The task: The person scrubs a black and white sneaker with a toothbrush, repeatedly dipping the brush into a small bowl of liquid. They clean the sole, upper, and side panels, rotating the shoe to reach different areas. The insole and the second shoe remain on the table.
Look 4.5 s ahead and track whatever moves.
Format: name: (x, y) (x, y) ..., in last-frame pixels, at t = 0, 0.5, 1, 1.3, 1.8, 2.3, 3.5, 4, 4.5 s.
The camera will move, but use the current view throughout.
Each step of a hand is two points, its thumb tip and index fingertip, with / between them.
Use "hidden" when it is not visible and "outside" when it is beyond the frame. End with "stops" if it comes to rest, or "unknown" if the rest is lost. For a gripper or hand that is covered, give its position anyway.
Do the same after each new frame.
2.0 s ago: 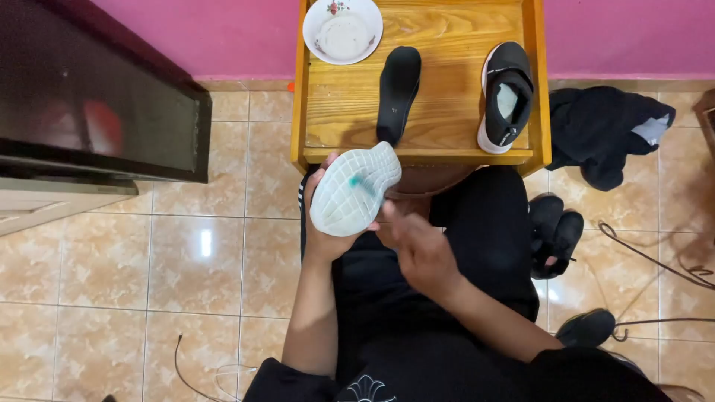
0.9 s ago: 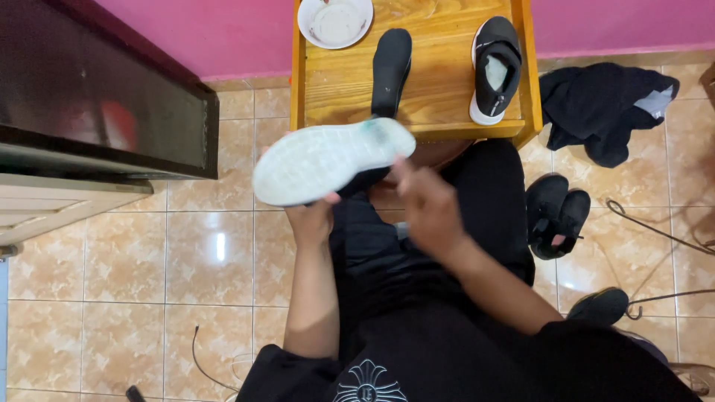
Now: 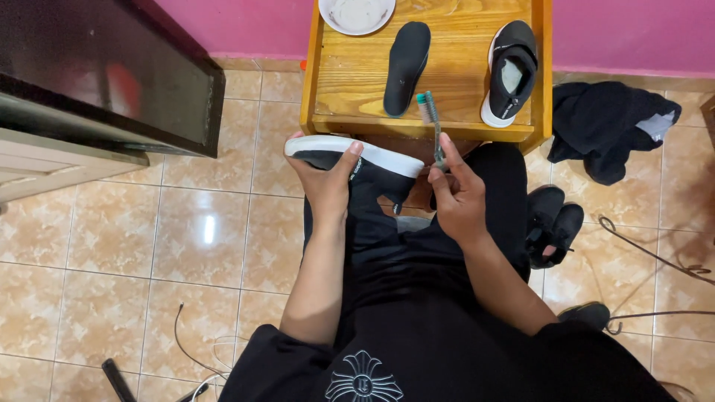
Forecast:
black sneaker with white sole: (360, 170) (357, 149) (353, 152) (348, 151) (337, 150) (337, 144) (355, 164) (354, 170) (344, 176)
toothbrush with teal bristles: (436, 132) (386, 171) (381, 186) (390, 184) (397, 160) (364, 202) (391, 151) (385, 184) (406, 149)
left hand: (370, 141)/(306, 126) (386, 173)/(315, 130) (383, 179)/(309, 137) (374, 181)/(297, 142) (368, 178)/(286, 144) (370, 175)/(284, 152) (383, 202)/(310, 161) (375, 211)/(293, 184) (369, 221)/(283, 194)
right hand: (438, 170)/(447, 138) (402, 196)/(393, 204) (394, 208)/(376, 205) (399, 208)/(383, 202) (408, 183)/(395, 163) (389, 216)/(367, 207) (407, 178)/(393, 159) (395, 204)/(380, 208) (415, 175)/(405, 185)

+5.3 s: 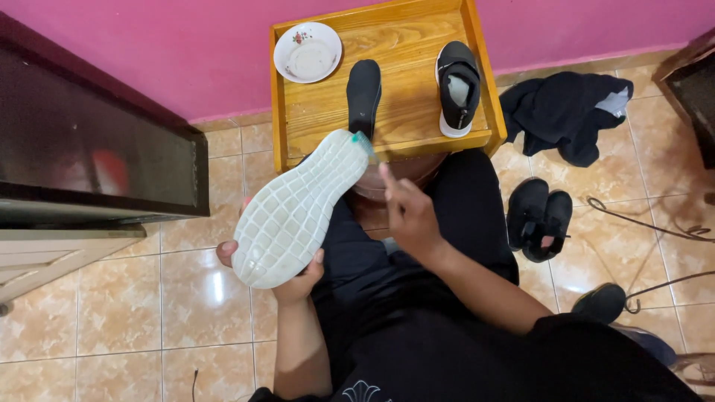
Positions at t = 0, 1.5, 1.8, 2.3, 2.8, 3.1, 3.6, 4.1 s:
black sneaker with white sole: (299, 211) (309, 198) (312, 199) (302, 202) (309, 207) (295, 205) (285, 214) (280, 202)
toothbrush with teal bristles: (380, 165) (345, 191) (333, 210) (323, 241) (347, 224) (358, 221) (360, 191) (354, 200)
left hand: (330, 246)/(241, 237) (336, 223)/(257, 200) (338, 222)/(270, 200) (335, 218)/(271, 198) (345, 229)/(277, 226) (334, 230)/(258, 239) (318, 255)/(223, 249) (268, 243)/(209, 218)
right hand: (392, 190)/(377, 172) (361, 212)/(340, 189) (357, 228)/(337, 220) (346, 245)/(347, 263) (362, 242)/(354, 247) (368, 241)/(360, 243) (376, 210)/(359, 193) (371, 216)/(353, 194)

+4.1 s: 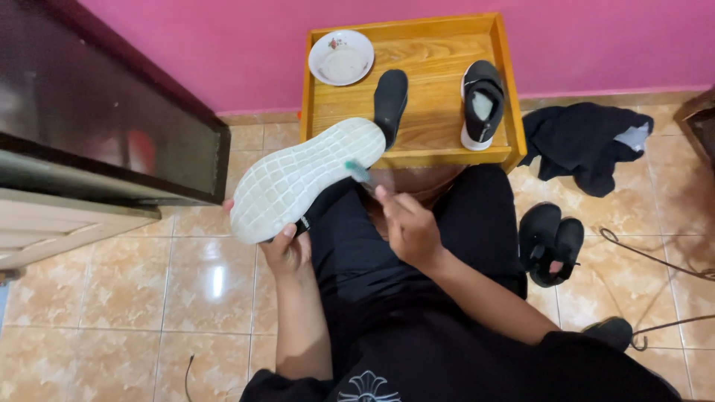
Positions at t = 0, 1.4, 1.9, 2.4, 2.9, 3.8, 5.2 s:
black sneaker with white sole: (306, 182) (320, 184) (334, 195) (331, 200) (340, 193) (406, 182) (318, 157)
toothbrush with teal bristles: (375, 190) (402, 147) (379, 182) (384, 175) (393, 167) (423, 118) (353, 128)
left hand: (290, 219)/(239, 189) (327, 226)/(265, 203) (352, 231)/(295, 220) (352, 237)/(299, 232) (351, 209)/(288, 176) (372, 202)/(344, 203) (342, 183)/(342, 185)
right hand: (390, 207)/(375, 185) (418, 179)/(407, 149) (396, 221)/(388, 188) (398, 206)/(389, 177) (381, 204)/(399, 160) (397, 204)/(436, 121) (347, 153)/(341, 129)

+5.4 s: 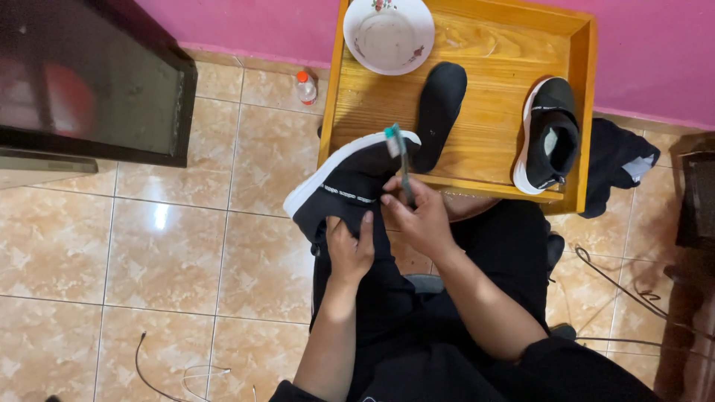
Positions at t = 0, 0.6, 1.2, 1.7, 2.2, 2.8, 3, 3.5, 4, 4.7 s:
black sneaker with white sole: (346, 186) (335, 190) (329, 201) (328, 199) (333, 183) (343, 161) (343, 160) (345, 163) (344, 165) (349, 168)
toothbrush with teal bristles: (403, 164) (413, 160) (393, 138) (394, 145) (462, 94) (408, 60) (406, 60) (412, 58) stops
left hand: (366, 213)/(366, 207) (343, 199)/(338, 203) (328, 210)/(326, 215) (330, 206)/(323, 208) (356, 180)/(343, 192) (371, 169)/(356, 180) (371, 169)/(355, 179) (367, 177)/(360, 186) (366, 179)/(357, 172) (372, 175)/(365, 188)
right hand: (387, 197)/(385, 185) (397, 197)/(399, 166) (379, 175)/(384, 170) (378, 185)/(387, 169) (457, 145)/(467, 106) (425, 84)/(412, 58) (421, 81)/(411, 51) (435, 86)/(418, 62) (427, 86)/(416, 65) (430, 95)/(417, 61)

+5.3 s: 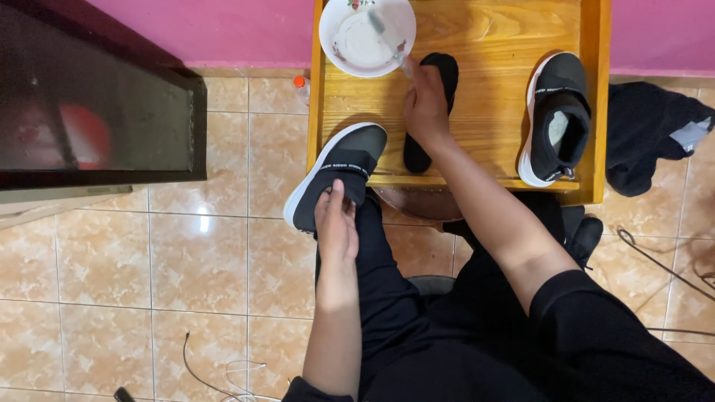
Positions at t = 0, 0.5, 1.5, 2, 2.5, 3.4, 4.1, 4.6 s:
black sneaker with white sole: (336, 175) (344, 167) (331, 183) (338, 204) (344, 241) (350, 279) (353, 306) (356, 304)
toothbrush with teal bristles: (397, 51) (400, 49) (416, 133) (370, 210) (407, 214) (455, 277) (474, 304) (470, 300)
left hand: (335, 182)/(343, 186) (329, 177)/(333, 173) (330, 188)/(322, 181) (340, 216)/(340, 216) (344, 256)/(349, 261) (375, 304)/(375, 289) (382, 331)/(374, 307) (377, 331)/(358, 300)
right hand: (417, 87)/(405, 54) (413, 87)/(405, 56) (423, 172)/(423, 140) (401, 229)/(382, 207) (431, 245)/(415, 223) (483, 297)/(472, 292) (506, 324)/(492, 322) (498, 323)/(483, 313)

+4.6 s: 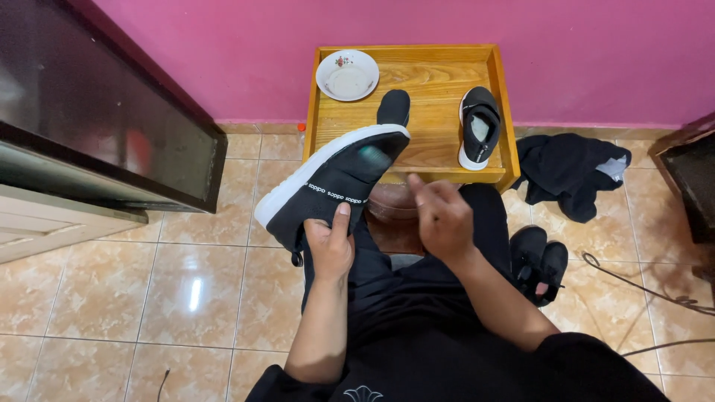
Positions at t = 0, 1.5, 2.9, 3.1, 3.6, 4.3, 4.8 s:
toothbrush with teal bristles: (402, 173) (420, 167) (383, 185) (384, 186) (403, 170) (394, 178) (397, 172)
left hand: (343, 208)/(330, 186) (343, 205)/(326, 180) (346, 198)/(330, 175) (342, 196)/(330, 176) (336, 193)/(326, 174) stops
right hand: (424, 194)/(411, 178) (446, 191)/(432, 182) (406, 198)/(393, 195) (407, 196)/(393, 193) (427, 188)/(410, 175) (426, 188)/(407, 184) (430, 187)/(407, 177)

